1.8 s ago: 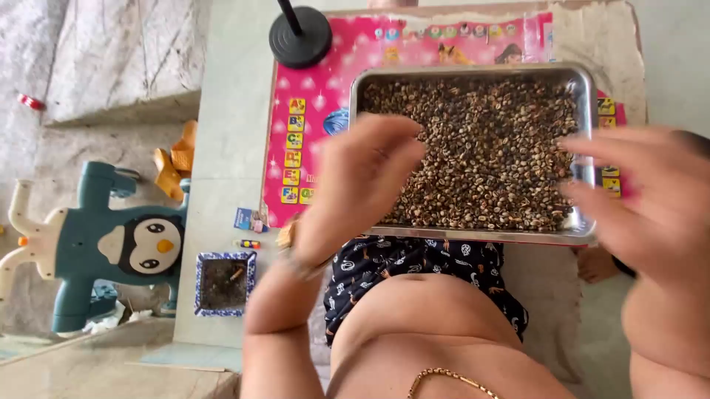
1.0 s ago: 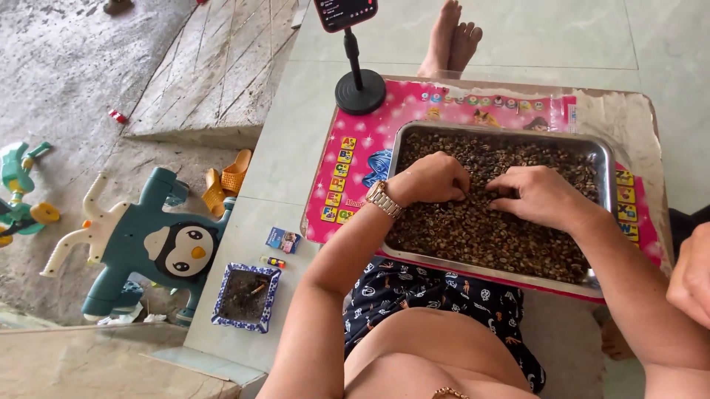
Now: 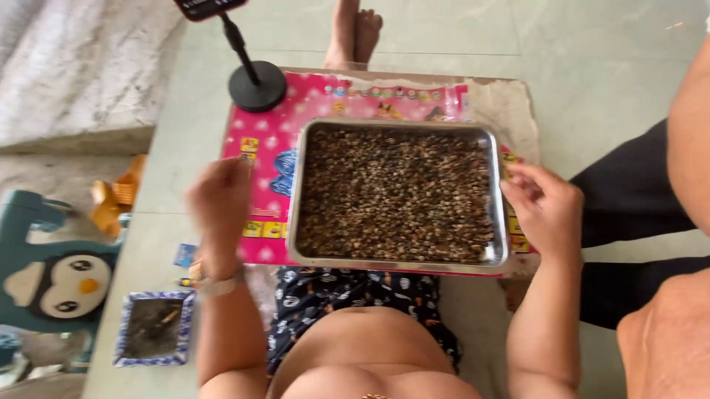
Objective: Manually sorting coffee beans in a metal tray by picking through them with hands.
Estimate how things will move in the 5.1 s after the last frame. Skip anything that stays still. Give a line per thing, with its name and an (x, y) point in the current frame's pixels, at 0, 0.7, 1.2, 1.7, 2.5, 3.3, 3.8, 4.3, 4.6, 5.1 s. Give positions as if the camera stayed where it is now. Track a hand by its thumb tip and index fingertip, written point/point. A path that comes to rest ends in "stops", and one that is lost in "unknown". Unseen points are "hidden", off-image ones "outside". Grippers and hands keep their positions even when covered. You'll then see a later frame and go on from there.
pink alphabet lap table: (379, 173) (402, 176) (396, 178) (418, 180) (425, 179) (421, 169) stops
left hand: (243, 165)/(246, 167) (245, 225)/(254, 227) (244, 234)/(250, 235) (250, 239)/(243, 237) (235, 214)/(221, 206) (367, 179)/(364, 162) (384, 156)/(389, 154) (410, 163)/(415, 164) (418, 163)/(419, 162) (411, 138)/(405, 146)
right hand: (498, 186)/(507, 170) (588, 222)/(590, 218) (591, 226)/(592, 220) (602, 236)/(603, 224) (609, 243)/(607, 232) (458, 186)/(447, 163) (443, 158)/(436, 142) (435, 168)/(431, 162) (434, 158)/(426, 151) (435, 148)/(433, 141)

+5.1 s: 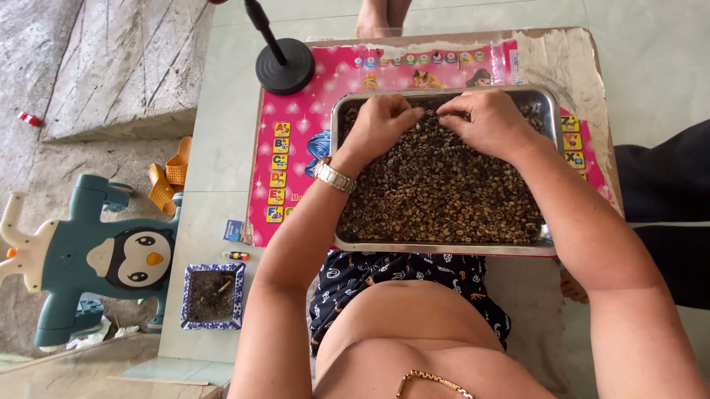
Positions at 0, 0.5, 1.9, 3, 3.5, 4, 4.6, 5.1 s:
left hand: (416, 111)/(410, 120) (412, 127)/(409, 127) (397, 116)/(397, 114) unknown

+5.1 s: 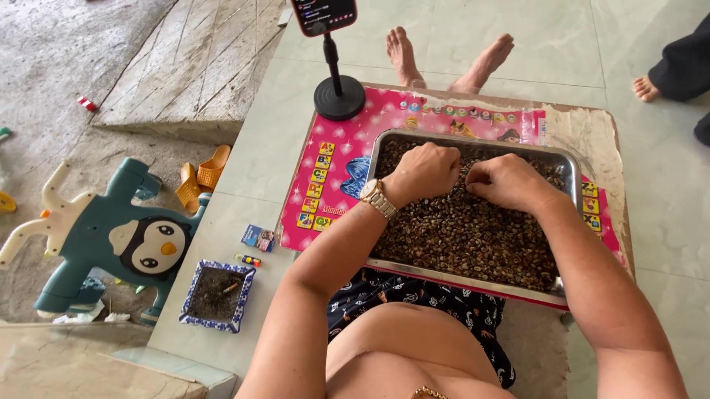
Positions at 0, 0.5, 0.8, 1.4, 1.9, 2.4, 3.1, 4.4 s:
left hand: (453, 169)/(443, 175) (420, 157)/(425, 161) (432, 172)/(428, 173) (438, 127)/(443, 133) (447, 150)/(443, 155) (443, 177)/(444, 182) (445, 178)/(445, 179) (446, 173)/(445, 175)
right hand: (473, 190)/(469, 188) (474, 171)/(470, 164) (471, 170)/(467, 163) (482, 158)/(483, 157) (471, 171)/(472, 162) (463, 181)/(465, 186) (476, 181)/(475, 177) (478, 170)/(472, 162)

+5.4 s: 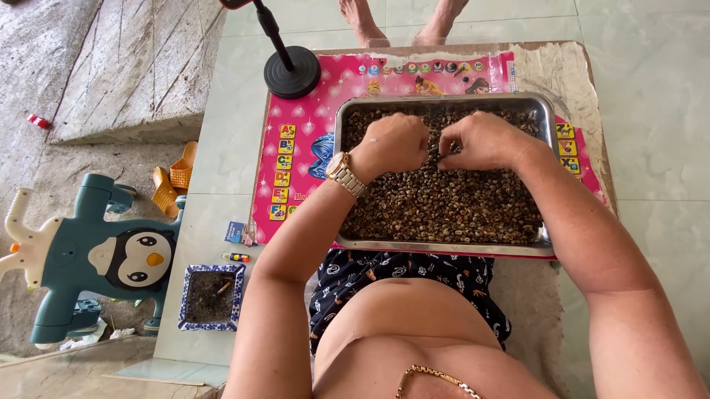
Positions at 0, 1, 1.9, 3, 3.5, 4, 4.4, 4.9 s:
left hand: (421, 153)/(418, 155) (389, 211)/(371, 208) (428, 147)/(420, 144) (420, 127)/(422, 128) (441, 120)/(441, 121) (444, 122)/(437, 122) (427, 91)/(426, 101) (401, 101)/(408, 91)
right hand: (445, 167)/(449, 161) (451, 183)/(460, 173) (459, 137)/(453, 135) (460, 135)/(458, 132) (467, 134)/(468, 132) (475, 128)/(476, 127) (471, 119)/(474, 128) (473, 72)/(465, 86)

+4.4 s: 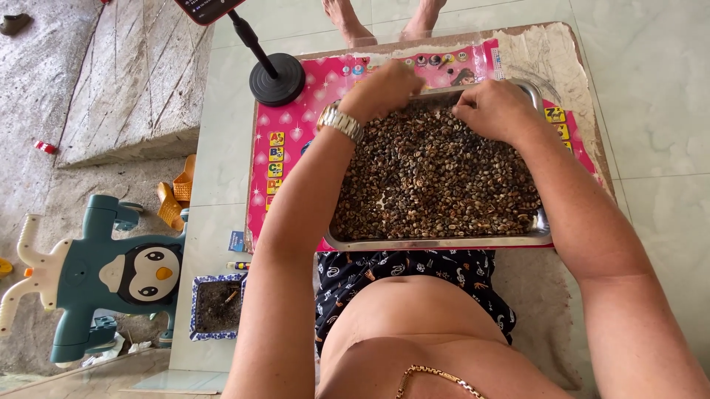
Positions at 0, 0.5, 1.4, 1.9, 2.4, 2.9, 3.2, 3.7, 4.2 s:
left hand: (415, 86)/(414, 96) (387, 99)/(394, 88) (398, 182)/(398, 182) (392, 141)/(397, 141) (401, 139)/(402, 139) (397, 158)/(409, 154) (395, 166)/(400, 168) (397, 133)/(400, 139) (410, 143)/(411, 136)
right hand: (461, 111)/(466, 119) (459, 63)/(453, 78) (462, 135)/(452, 132) (463, 136)/(454, 127) (437, 139)/(432, 135) (441, 122)/(432, 124) (449, 124)/(441, 123) (455, 130)/(456, 130) (458, 113)/(457, 114)

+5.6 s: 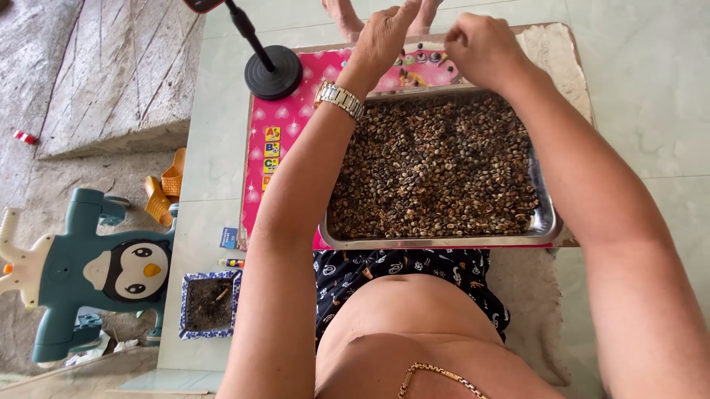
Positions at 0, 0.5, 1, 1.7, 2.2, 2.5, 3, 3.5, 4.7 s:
left hand: outside/(414, 36) (387, 187)/(374, 166) (403, 150)/(409, 150) (411, 123)/(408, 122) (401, 114)/(406, 115) (402, 107)/(401, 105) (399, 126)/(397, 125) (402, 119)/(406, 120) (413, 125)/(412, 123)
right hand: (453, 51)/(452, 52) (493, 195)/(483, 162) (453, 154)/(445, 143) (429, 126)/(430, 116) (430, 123)/(435, 121) (432, 122)/(436, 114) (459, 91)/(448, 98) (462, 110)/(462, 109) (434, 132)/(434, 129)

